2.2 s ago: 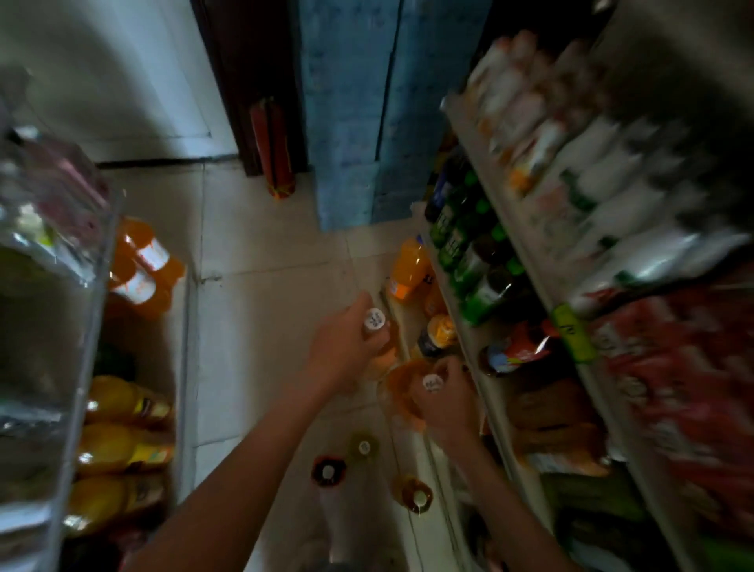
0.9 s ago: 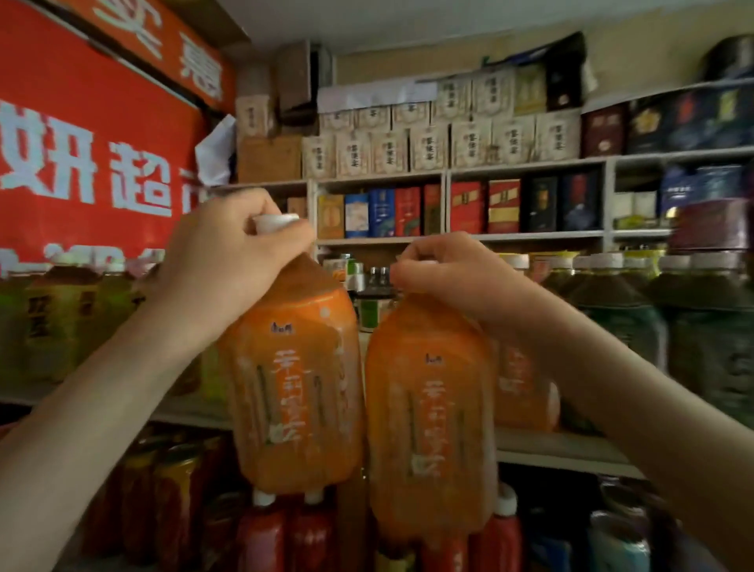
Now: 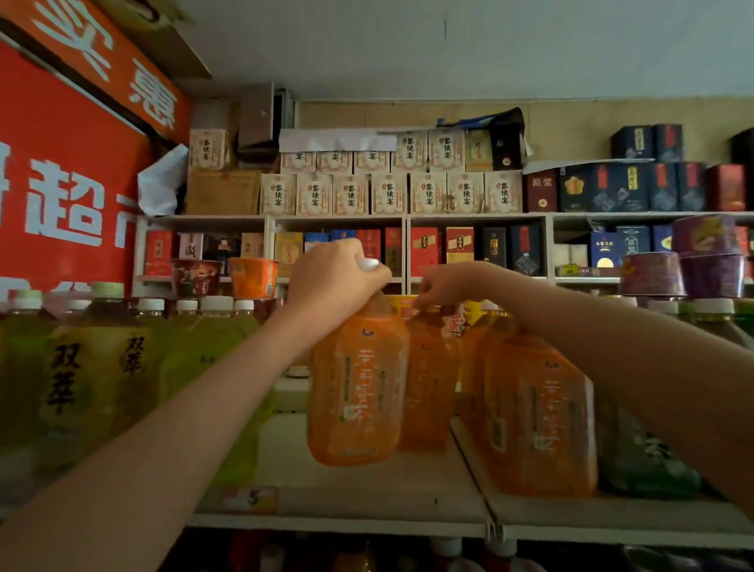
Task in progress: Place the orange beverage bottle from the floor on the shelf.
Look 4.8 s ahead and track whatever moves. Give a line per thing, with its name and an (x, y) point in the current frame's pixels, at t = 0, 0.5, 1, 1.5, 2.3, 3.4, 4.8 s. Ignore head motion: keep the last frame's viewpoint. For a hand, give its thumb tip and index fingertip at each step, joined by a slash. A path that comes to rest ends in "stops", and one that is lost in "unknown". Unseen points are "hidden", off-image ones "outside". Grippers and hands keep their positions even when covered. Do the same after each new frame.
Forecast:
orange tea bottle: (357, 377) (409, 393) (409, 396) (424, 391) (425, 383) stops
orange tea bottle: (431, 377) (460, 376) hidden hidden (382, 346) stops
green tea bottle: (212, 383) (212, 383) (212, 383) (212, 383) (212, 383) (217, 392) (337, 396)
left hand: (380, 263)/(361, 272) (425, 299)/(408, 308) (426, 301)/(410, 310) (437, 300)/(426, 301) (350, 329)/(339, 304) (217, 409)/(212, 383) (232, 374)/(209, 344)
right hand: (411, 305)/(425, 308) (424, 311)/(422, 312) (420, 309)/(417, 309) (425, 308)/(414, 304) (331, 293)/(326, 283) (204, 420)/(240, 408) (318, 439)/(358, 402)

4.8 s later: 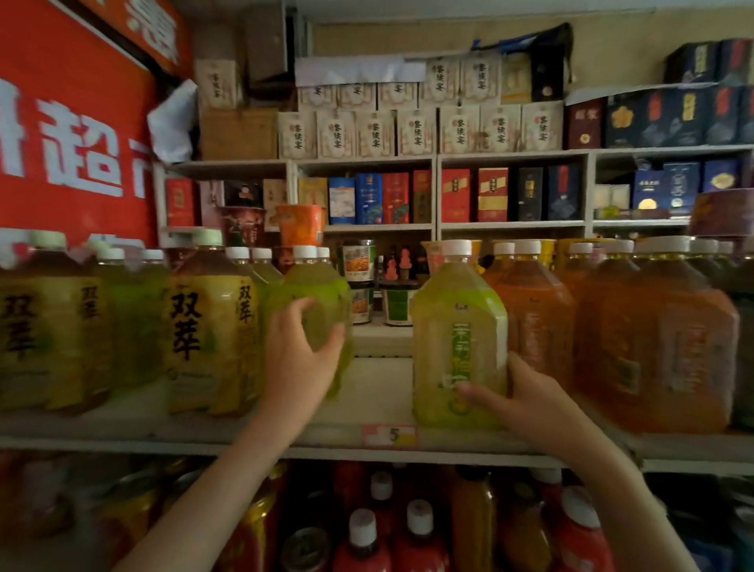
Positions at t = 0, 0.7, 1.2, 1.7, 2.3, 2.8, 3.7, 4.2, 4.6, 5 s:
green tea bottle: (458, 342) (454, 345) (433, 336) (427, 319) (462, 311) hidden hidden hidden hidden hidden
green tea bottle: (309, 318) (313, 336) (352, 341) (352, 341) (422, 341) (443, 334) (416, 324) stops
green tea bottle: (338, 295) (338, 295) (338, 295) (338, 295) (338, 295) (338, 295) (330, 322) (357, 346) (426, 348) (448, 347)
left hand: (344, 321)/(313, 293) (320, 253)/(298, 252) (356, 245)/(345, 261) (367, 249)/(361, 249) (432, 250)/(421, 259) (421, 245)/(434, 253) (345, 249)/(334, 256) (388, 240)/(368, 251) (440, 242)/(423, 261) (466, 244)/(445, 258)
right hand: (454, 383)/(468, 347) (426, 258)/(438, 263) (419, 247)/(426, 263) (417, 255)/(422, 250) (428, 253)/(433, 255) (422, 234)/(421, 239) (386, 270)/(384, 239) (382, 287)/(391, 265) (431, 314)/(443, 276) (461, 309)/(467, 279)

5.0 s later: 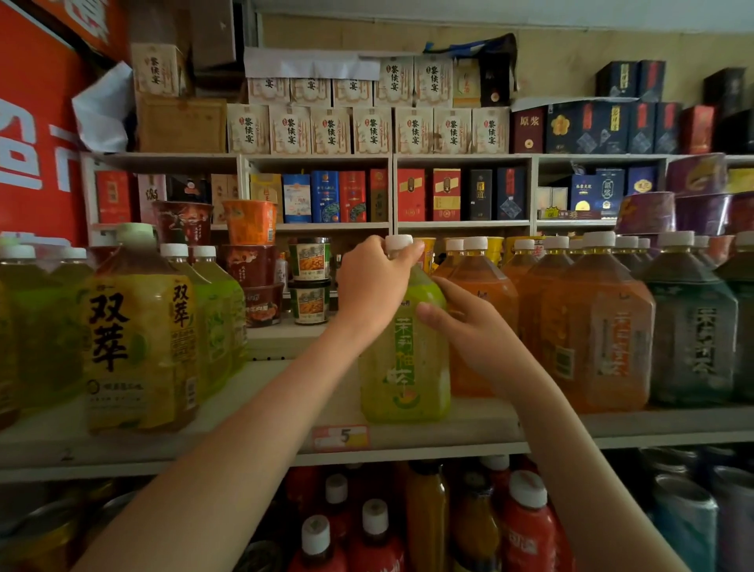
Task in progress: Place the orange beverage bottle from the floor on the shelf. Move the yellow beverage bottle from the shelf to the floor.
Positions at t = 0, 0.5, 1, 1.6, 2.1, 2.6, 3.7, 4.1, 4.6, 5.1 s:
yellow tea bottle with black characters: (139, 333) (139, 333) (139, 333) (127, 337) (98, 331) outside outside outside outside outside
left hand: (420, 238)/(400, 253) (402, 283)/(380, 265) (183, 371)/(158, 353) (113, 411)/(87, 380) (181, 368)/(56, 317) (73, 421)/outside unknown
right hand: (416, 303)/(422, 273) (411, 333)/(435, 301) (243, 386)/(287, 324) (103, 248)/(161, 228) (76, 231)/(99, 255) outside outside outside outside outside

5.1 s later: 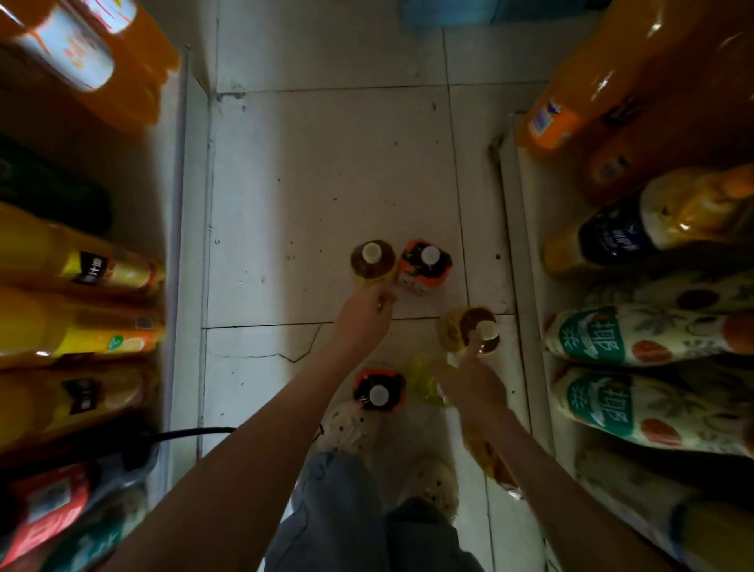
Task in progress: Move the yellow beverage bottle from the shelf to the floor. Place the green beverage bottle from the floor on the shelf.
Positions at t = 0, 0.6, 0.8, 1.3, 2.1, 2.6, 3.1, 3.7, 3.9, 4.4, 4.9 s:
green tea bottle: (429, 380) (470, 377) (614, 370) hidden hidden hidden hidden hidden hidden hidden hidden
left hand: (388, 296)/(394, 296) (433, 323)/(472, 319) (640, 439)/(646, 289) unknown
right hand: (436, 359)/(472, 332) (470, 380)/(488, 355) (660, 355)/(696, 338) unknown

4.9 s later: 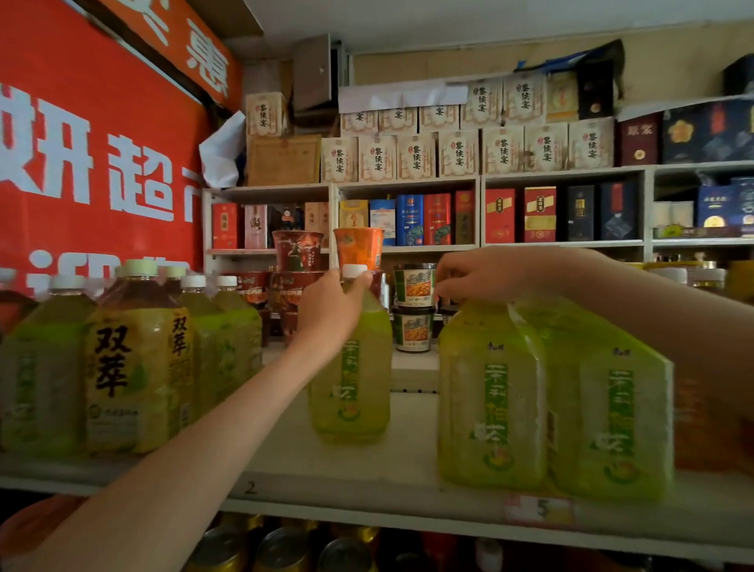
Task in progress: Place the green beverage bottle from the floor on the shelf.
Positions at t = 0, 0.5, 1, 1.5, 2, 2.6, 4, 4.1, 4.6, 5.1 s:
green tea bottle: (351, 363) (435, 363) (461, 321) (441, 331) stops
green tea bottle: (366, 336) (366, 336) (366, 336) (366, 336) (341, 346) (415, 345) hidden hidden hidden hidden
left hand: (367, 268)/(360, 284) (456, 276)/(449, 298) (474, 290)/(478, 297) (369, 266)/(372, 244) (367, 298)/(348, 292) (427, 284)/(415, 296) (462, 315)/(466, 313) (460, 303)/(468, 314) (353, 369)/(357, 347) (277, 499)/(270, 457)
right hand: (429, 289)/(429, 286) (464, 249)/(469, 258) (491, 283)/(471, 285) (469, 281)/(455, 280) (478, 288)/(454, 277) (481, 293)/(458, 282) (483, 287)/(468, 270) (482, 238)/(473, 240) (374, 376)/(372, 335) (304, 486)/(300, 447)

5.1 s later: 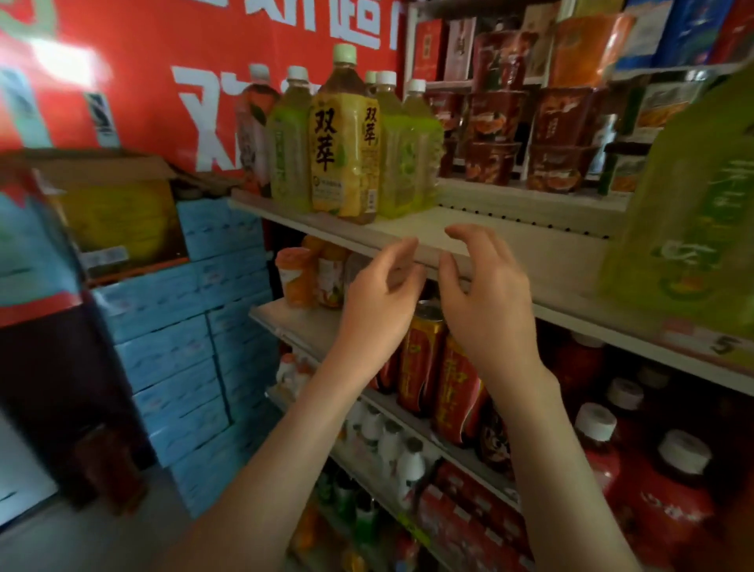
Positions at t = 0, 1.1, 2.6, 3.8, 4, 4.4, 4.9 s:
green tea bottle: (291, 144) (291, 144) (264, 140) (493, 183) (528, 195) (554, 199) (559, 176)
left hand: (421, 260)/(421, 232) (320, 193)/(303, 166) (236, 43)/(238, 47) (563, 9)/(539, 53) (611, 19)/(567, 74) (636, 26)/(615, 48) (347, 97)/(326, 42)
right hand: (444, 253)/(447, 225) (330, 177)/(347, 139) (320, 155)/(377, 128) (502, 153)/(532, 84) (559, 141)/(590, 62) (598, 139)/(607, 90) (380, 92)/(381, 57)

